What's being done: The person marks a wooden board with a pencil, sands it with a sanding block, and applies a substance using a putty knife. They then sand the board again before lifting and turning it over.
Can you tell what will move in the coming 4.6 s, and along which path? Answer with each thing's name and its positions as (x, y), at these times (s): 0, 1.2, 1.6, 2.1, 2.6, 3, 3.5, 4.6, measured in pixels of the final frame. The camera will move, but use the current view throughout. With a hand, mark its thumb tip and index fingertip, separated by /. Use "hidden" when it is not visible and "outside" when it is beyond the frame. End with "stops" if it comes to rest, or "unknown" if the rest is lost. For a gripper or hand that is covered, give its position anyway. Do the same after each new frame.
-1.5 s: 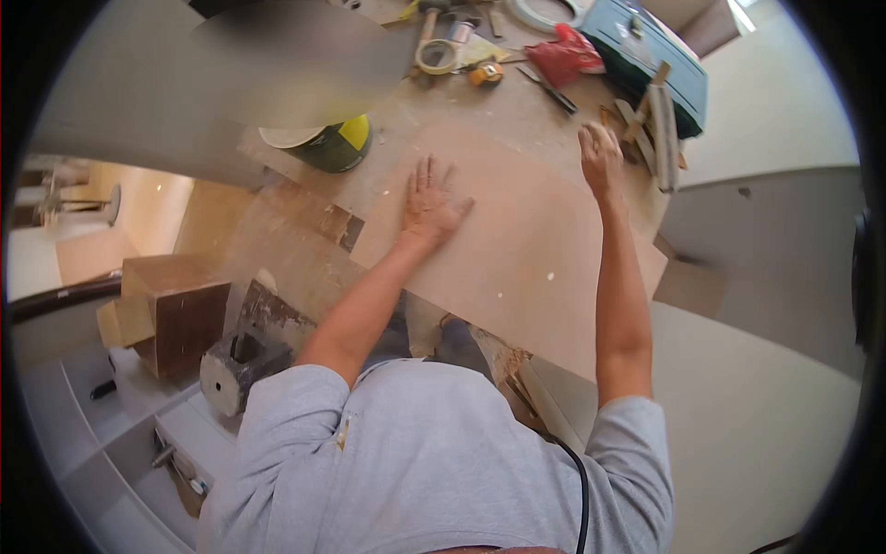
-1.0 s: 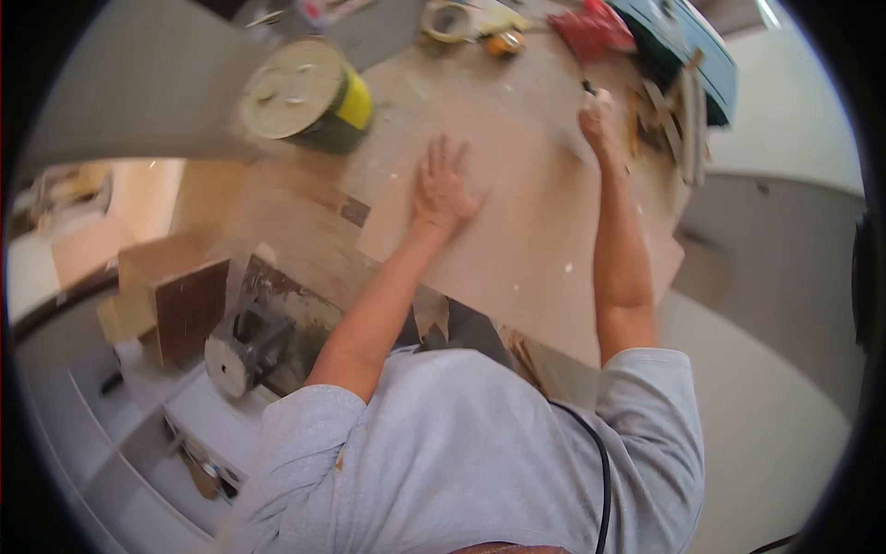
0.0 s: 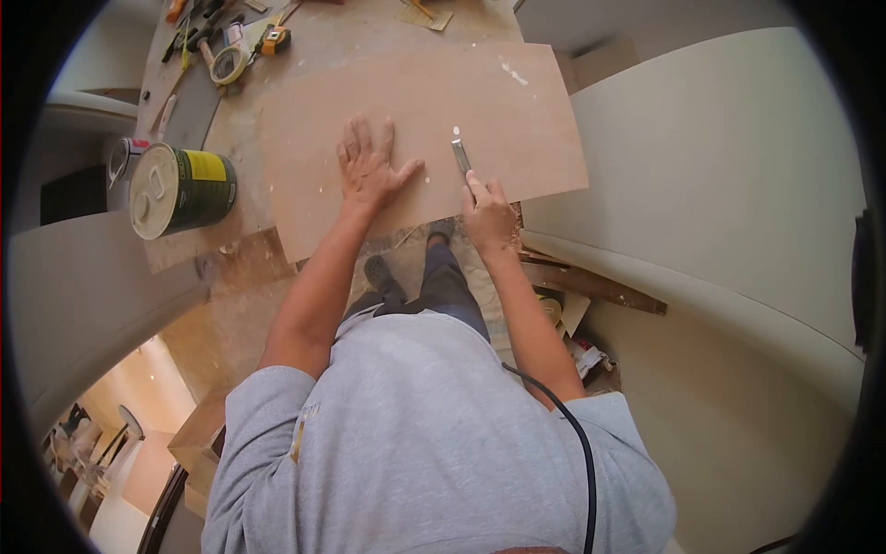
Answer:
black-handled metal chisel: (464, 166) (465, 154) (462, 160) (459, 160) (529, 110) (530, 90) (524, 85) (515, 83)
right hand: (467, 181)/(471, 164) (463, 170)/(469, 155) (464, 173)/(468, 158) (458, 170)/(465, 157) (527, 120)/(530, 115) (527, 106)/(529, 99) (521, 101)/(523, 95) (514, 95)/(515, 91)

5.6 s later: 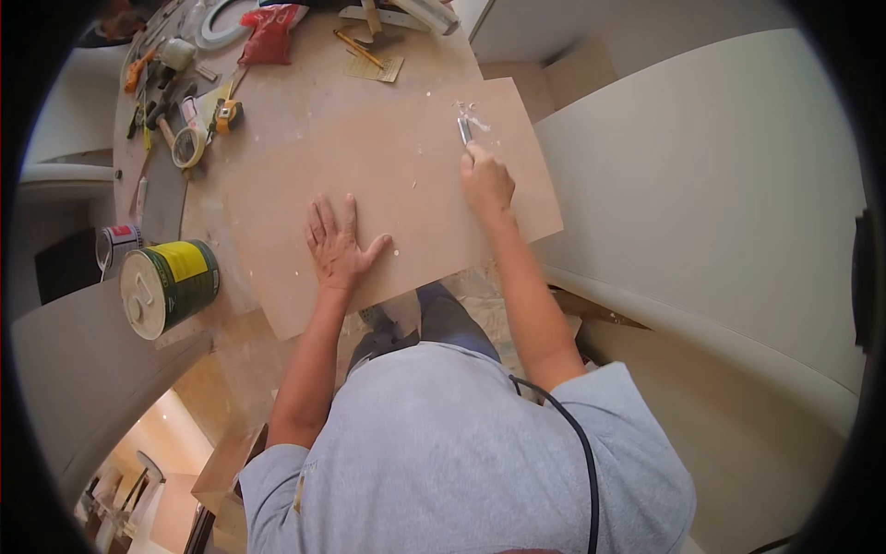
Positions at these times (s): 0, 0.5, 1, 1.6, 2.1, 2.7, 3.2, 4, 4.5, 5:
black-handled metal chisel: (467, 137) (464, 122) (435, 110) (435, 115) (427, 127) (489, 155) (494, 152) (484, 145) (479, 145) (472, 148)
right hand: (467, 149)/(471, 141) (464, 137)/(468, 132) (435, 126)/(438, 117) (434, 125)/(437, 117) (429, 138)/(433, 132) (490, 164)/(495, 153) (493, 163)/(497, 157) (487, 157)/(489, 152) (481, 159)/(484, 149) (475, 157)/(479, 151)

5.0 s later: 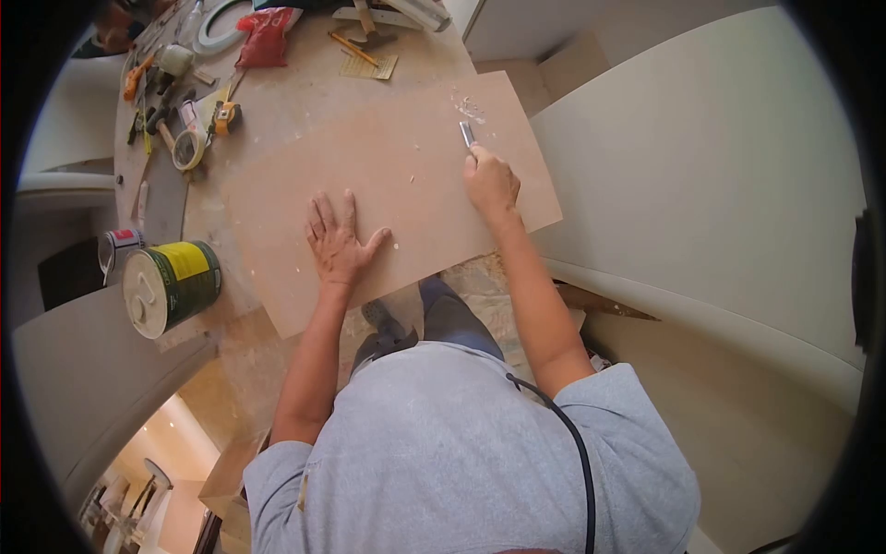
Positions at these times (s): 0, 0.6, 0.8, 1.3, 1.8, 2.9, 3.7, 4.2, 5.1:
black-handled metal chisel: (468, 140) (464, 124) (462, 130) (491, 157) (500, 152) (408, 273) (353, 319) (327, 326) (307, 297)
thin wooden board: (396, 194) (396, 194) (396, 193) (398, 196) (398, 195) (372, 212) (353, 222) (345, 230) (342, 228)
left hand: (384, 227)/(347, 188) (384, 229)/(346, 189) (384, 228)/(347, 188) (385, 228)/(347, 188) (384, 226)/(348, 186) (297, 319)/(278, 307) (275, 316)/(285, 307) stops
right hand: (472, 148)/(475, 143) (467, 141)/(469, 136) (465, 141)/(468, 135) (493, 169)/(496, 160) (498, 166)/(502, 162) (416, 291)/(415, 271) (368, 325)/(361, 306) (340, 340)/(333, 323) (318, 313)/(316, 296)

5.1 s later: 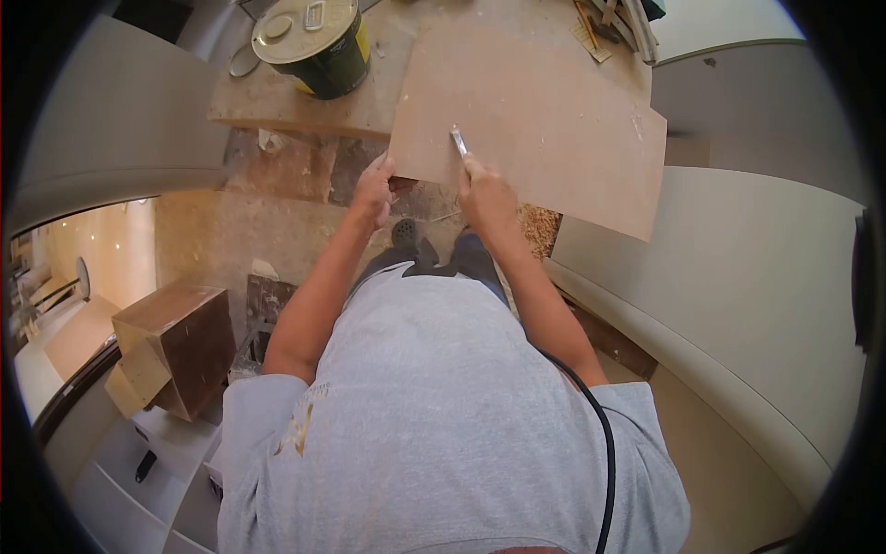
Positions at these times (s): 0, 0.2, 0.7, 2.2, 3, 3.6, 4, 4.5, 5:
black-handled metal chisel: (462, 150) (464, 139) (459, 158) (427, 65) (429, 52) (430, 48) stops
left hand: (391, 153)/(404, 145) (391, 153)/(403, 145) (392, 154)/(401, 146) (395, 162)/(395, 150) (403, 136)/(397, 140) stops
right hand: (465, 169)/(467, 156) (468, 159)/(470, 148) (463, 167)/(464, 156) (432, 73)/(431, 69) (433, 60)/(432, 52) (434, 54)/(435, 49) stops

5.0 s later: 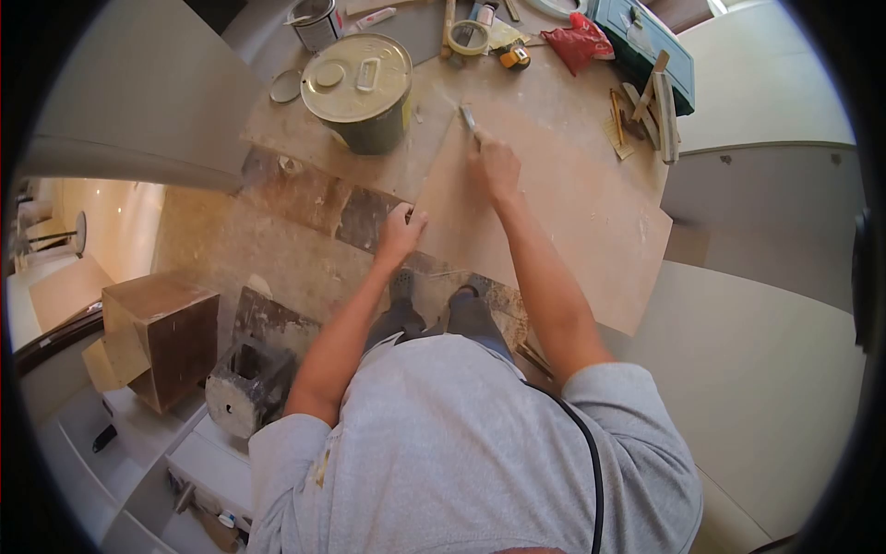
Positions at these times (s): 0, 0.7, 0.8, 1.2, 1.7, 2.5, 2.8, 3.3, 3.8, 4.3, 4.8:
black-handled metal chisel: (472, 126) (469, 119) (464, 130) (463, 145) (464, 126) (458, 142) (470, 129) (477, 111) (470, 128) (466, 138) (456, 152)
right hand: (474, 134)/(474, 128) (469, 135)/(470, 126) (468, 143)/(468, 134) (468, 152)/(468, 142) (466, 144)/(467, 140) (463, 147)/(463, 142) (470, 136)/(472, 132) (477, 126)/(478, 123) (472, 137)/(472, 135) (469, 144)/(468, 141) (463, 167)/(463, 163)

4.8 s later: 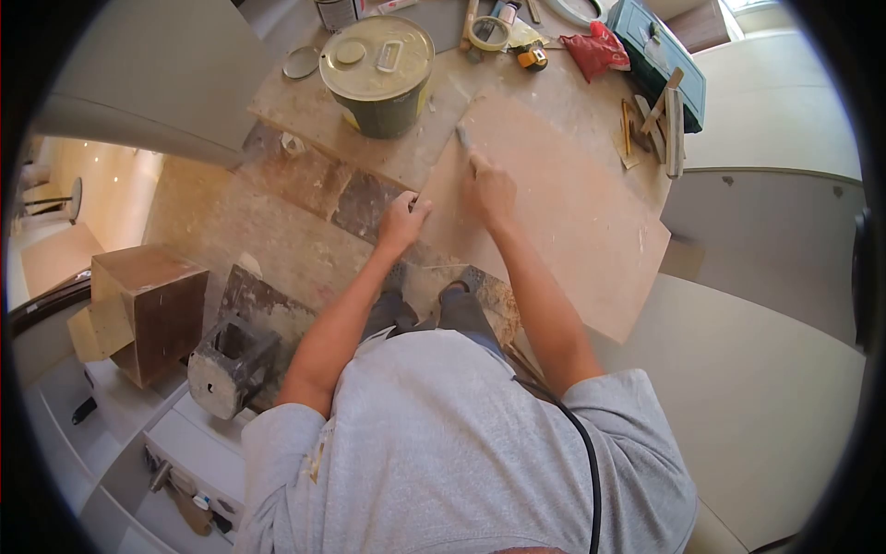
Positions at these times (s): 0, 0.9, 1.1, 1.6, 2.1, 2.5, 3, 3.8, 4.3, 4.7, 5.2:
black-handled metal chisel: (467, 144) (467, 151) (475, 121) (485, 124) (490, 111) (479, 129) (477, 127) (525, 131) (529, 132) (540, 136) (542, 133)
left hand: (428, 198)/(421, 199) (430, 198)/(422, 198) (430, 199)/(421, 199) (430, 197)/(421, 198) (431, 198)/(422, 199) (430, 197)/(422, 199) (429, 198)/(422, 199) (464, 160)/(451, 138) (472, 76)/(458, 77) (504, 122)/(498, 89) (476, 180)/(464, 140)
right hand: (472, 160)/(472, 156) (469, 159)/(471, 161) (475, 136)/(476, 136) (484, 132)/(485, 131) (488, 119)/(489, 120) (483, 137)/(483, 135) (480, 140)/(480, 136) (521, 141)/(528, 127) (524, 143)/(532, 128) (536, 146)/(537, 135) (539, 142)/(541, 131)

